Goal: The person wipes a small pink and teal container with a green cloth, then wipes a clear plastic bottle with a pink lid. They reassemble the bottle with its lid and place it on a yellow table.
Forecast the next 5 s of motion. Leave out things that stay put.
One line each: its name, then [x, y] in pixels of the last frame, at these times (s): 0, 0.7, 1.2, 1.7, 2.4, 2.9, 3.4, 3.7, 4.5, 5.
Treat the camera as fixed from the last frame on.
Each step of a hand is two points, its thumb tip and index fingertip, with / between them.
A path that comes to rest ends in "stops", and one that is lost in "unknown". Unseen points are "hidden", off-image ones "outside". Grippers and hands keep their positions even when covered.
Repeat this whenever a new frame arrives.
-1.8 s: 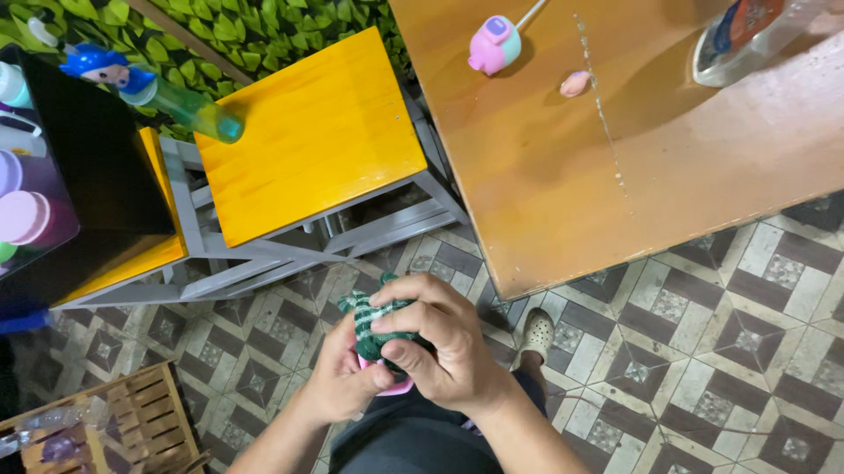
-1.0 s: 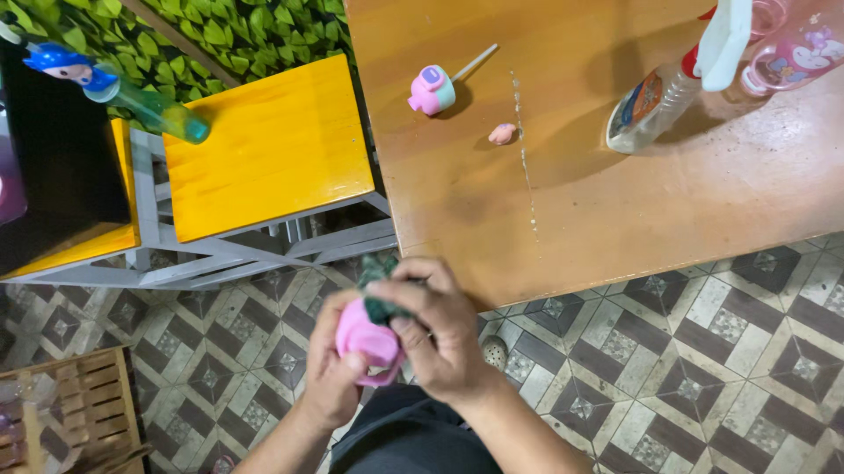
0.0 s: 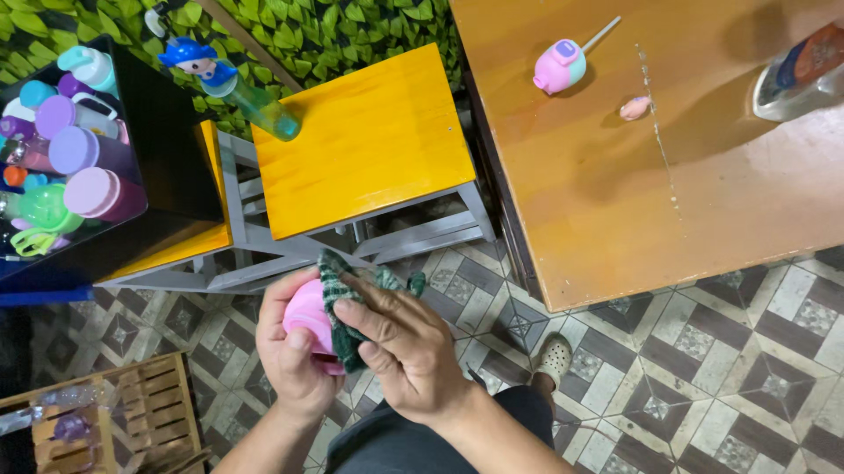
pink flip-top lid with loop handle: [310, 320] [521, 349] [531, 328] [411, 319] [372, 339] [522, 352] [502, 350] [440, 354] [375, 329] [509, 347]
green plaid cloth: [351, 303] [575, 287] [619, 321] [467, 302] [411, 294] [585, 306] [609, 316] [506, 303] [415, 277] [584, 295]
left hand: [318, 341]/[329, 287] [534, 354]/[507, 297] [544, 340]/[508, 277] [424, 339]/[408, 287] [361, 320]/[366, 302] [518, 333]/[482, 296] [511, 335]/[452, 274] [432, 327]/[396, 263] [359, 311]/[367, 304] [492, 319]/[495, 306]
right hand: [366, 332]/[344, 298] [591, 317]/[539, 289] [600, 332]/[590, 303] [437, 314]/[458, 285] [405, 324]/[395, 292] [604, 344]/[539, 292] [600, 366]/[543, 296] [511, 357]/[445, 301] [420, 316]/[395, 265] [588, 343]/[545, 273]

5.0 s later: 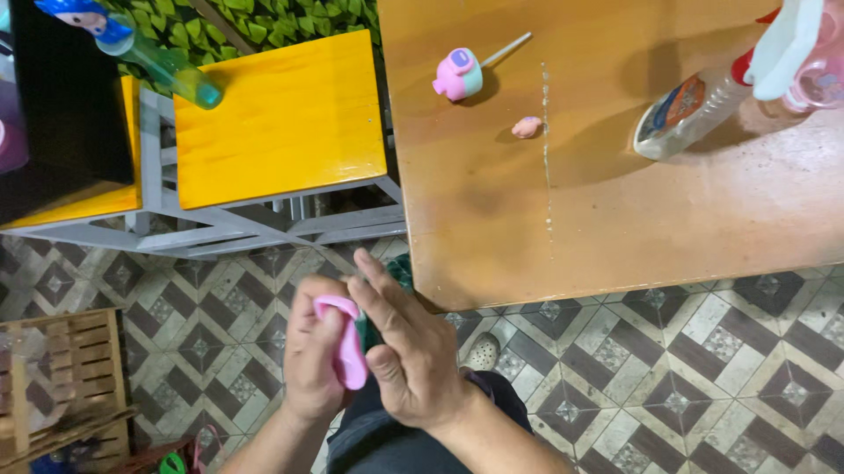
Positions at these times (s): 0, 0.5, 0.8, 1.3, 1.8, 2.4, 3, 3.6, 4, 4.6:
pink flip-top lid with loop handle: [344, 340] [354, 364] [278, 324] [187, 281] [240, 268] [377, 334] [291, 298] [185, 247] [214, 250] [286, 243]
green plaid cloth: [382, 296] [389, 335] [328, 309] [253, 258] [299, 267] [362, 296] [302, 275] [197, 212] [228, 233] [376, 246]
left hand: [327, 310]/[342, 298] [311, 342]/[354, 320] [272, 354]/[276, 284] [205, 302]/[199, 259] [245, 293]/[242, 253] [404, 335]/[389, 296] [274, 312]/[288, 253] [164, 250]/[198, 217] [200, 252]/[218, 214] [229, 229]/[244, 207]
right hand: [370, 345]/[350, 270] [367, 336]/[390, 322] [299, 304]/[325, 306] [170, 313]/[143, 273] [278, 260]/[303, 237] [374, 297]/[350, 263] [306, 271]/[281, 240] [161, 247]/[159, 208] [206, 224]/[219, 209] [314, 285]/[337, 257]

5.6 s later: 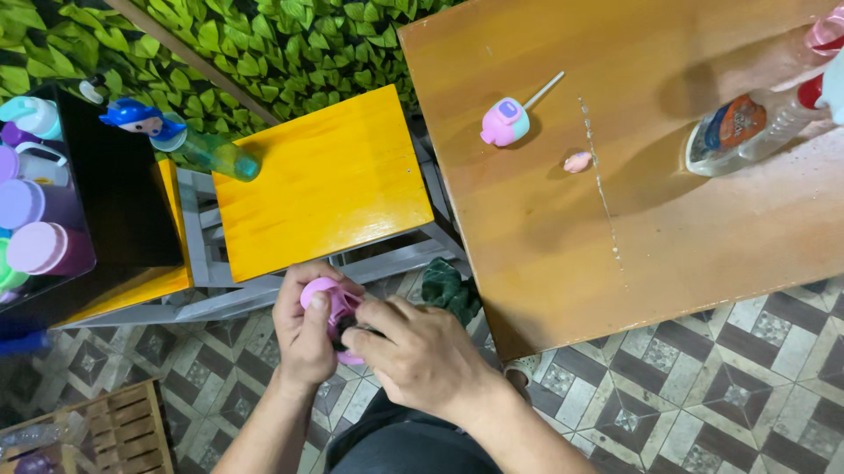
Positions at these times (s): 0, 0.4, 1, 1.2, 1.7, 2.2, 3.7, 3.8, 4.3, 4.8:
pink flip-top lid with loop handle: [331, 313] [323, 318] [324, 326] [348, 349] [311, 337] [286, 318] [448, 226] [454, 229] [476, 213] [538, 213]
green plaid cloth: [442, 292] [434, 287] [432, 321] [417, 316] [420, 309] [325, 296] [477, 240] [469, 236] [586, 234] [610, 215]
left hand: [330, 299]/[338, 282] [321, 299]/[327, 283] [288, 308]/[292, 293] [299, 344]/[306, 314] [261, 325]/[280, 303] [249, 307]/[281, 279] [386, 218]/[427, 206] [403, 221]/[450, 214] [410, 211]/[447, 197] [549, 214]/[520, 193]
right hand: [370, 350]/[358, 338] [359, 339]/[357, 335] [386, 365]/[389, 350] [415, 336]/[408, 328] [373, 354]/[362, 335] [319, 314]/[308, 300] [511, 240]/[510, 225] [505, 242]/[497, 219] [662, 196]/[658, 186] [619, 210]/[631, 182]

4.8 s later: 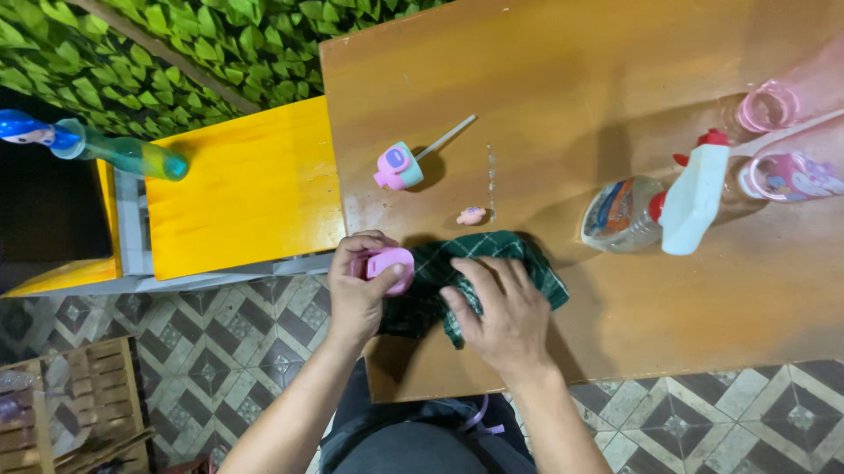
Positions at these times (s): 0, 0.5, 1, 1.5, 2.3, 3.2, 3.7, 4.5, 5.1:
pink flip-top lid with loop handle: [390, 270] [380, 274] [362, 243] stops
green plaid cloth: [468, 279] [452, 290] stops
clear pink bottle with cartoon print and white collar: [795, 176] [795, 176] [795, 176] [795, 176] [795, 176] [677, 341] [402, 363] [372, 355] [318, 348]
spray bottle with white and red trigger: [644, 211] [644, 211] [644, 211] [644, 211] [644, 211] [644, 211] [644, 211] [514, 412] [388, 443]
left hand: [404, 272]/[377, 246] [388, 298]/[367, 242] [370, 268]/[351, 223] [371, 279]/[357, 240] [641, 368]/[643, 360] [583, 395]/[551, 306] [331, 353]/[383, 300] [318, 353]/[360, 300] [268, 351]/[311, 299]
right hand: [445, 289]/[459, 262] [388, 283]/[393, 250] [392, 283]/[407, 256] [479, 334]/[492, 320] [787, 289]/outside [749, 365]/[763, 319] [611, 306]/[721, 281] [499, 422]/[483, 376] [369, 458]/[364, 418]

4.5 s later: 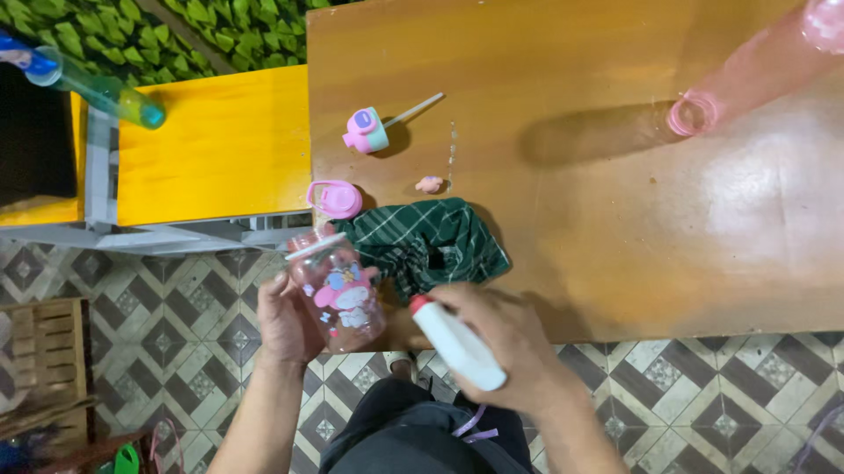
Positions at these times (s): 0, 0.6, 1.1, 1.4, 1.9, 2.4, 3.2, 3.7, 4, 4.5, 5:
green plaid cloth: [425, 245] [425, 245] [425, 245] [425, 245] [425, 245] [425, 245] [195, 370] [130, 391] [165, 381] [261, 389] [202, 380]
clear pink bottle with cartoon print and white collar: [336, 292] [284, 284] [267, 311] [291, 320] [297, 340] [289, 343] [148, 328] [136, 325] [150, 330] [226, 357] [162, 350]
spray bottle with white and red trigger: [462, 345] [339, 374] [310, 391] [400, 364] [613, 242] stops
left hand: [282, 273]/[330, 239] [234, 271]/[283, 237] [214, 301]/[267, 265] [252, 314]/[281, 266] [244, 341]/[286, 297] [232, 346]/[296, 298] [71, 352]/[169, 286] [69, 366]/[113, 281] [91, 385]/[138, 287] [185, 413]/[207, 316] [97, 392]/[170, 310]
right hand: [445, 347]/[435, 300] [320, 379]/[319, 341] [289, 397]/[284, 360] [378, 367]/[367, 326] [595, 217]/[653, 191] [580, 306]/[620, 297] [159, 456]/[182, 431] [134, 382]/[183, 317] [171, 395]/[206, 322] [255, 407]/[290, 331] [165, 426]/[206, 342]

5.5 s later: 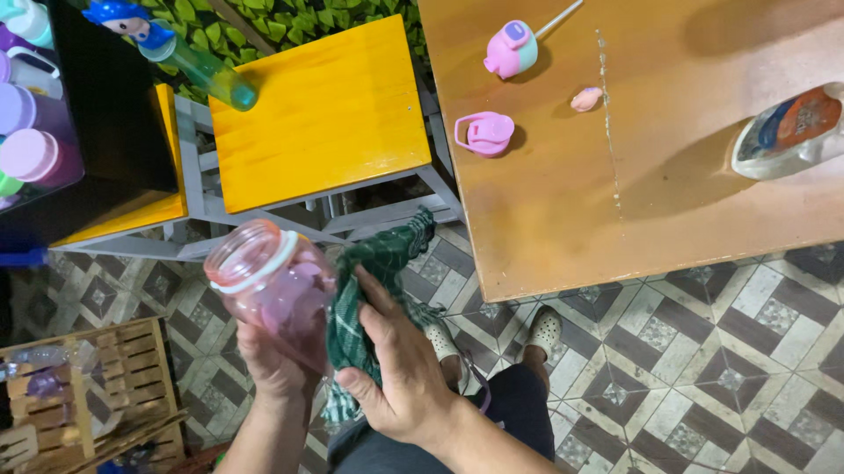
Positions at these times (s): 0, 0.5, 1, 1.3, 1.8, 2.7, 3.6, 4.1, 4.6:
green plaid cloth: [363, 303] [403, 324] [524, 354] [578, 400] [498, 383] [368, 388] [621, 395] [538, 426] [398, 468]
clear pink bottle with cartoon print and white collar: [277, 292] [316, 307] [429, 341] [459, 379] [390, 372] [286, 346] [544, 347] [456, 414] [453, 435]
left hand: [270, 331]/[286, 247] [272, 350]/[311, 261] [402, 391]/[407, 296] [481, 455]/[431, 332] [387, 431]/[381, 318] [244, 403]/[281, 290] [529, 405]/[497, 288] outside/[446, 316] [351, 428]/[364, 292]
right hand: [334, 372]/[359, 284] [367, 387]/[401, 283] [521, 428]/[528, 307] [586, 470]/[573, 347] [490, 465]/[490, 333] [341, 457]/[376, 322] [649, 452]/[613, 307] outside/[545, 364] outside/[481, 355]

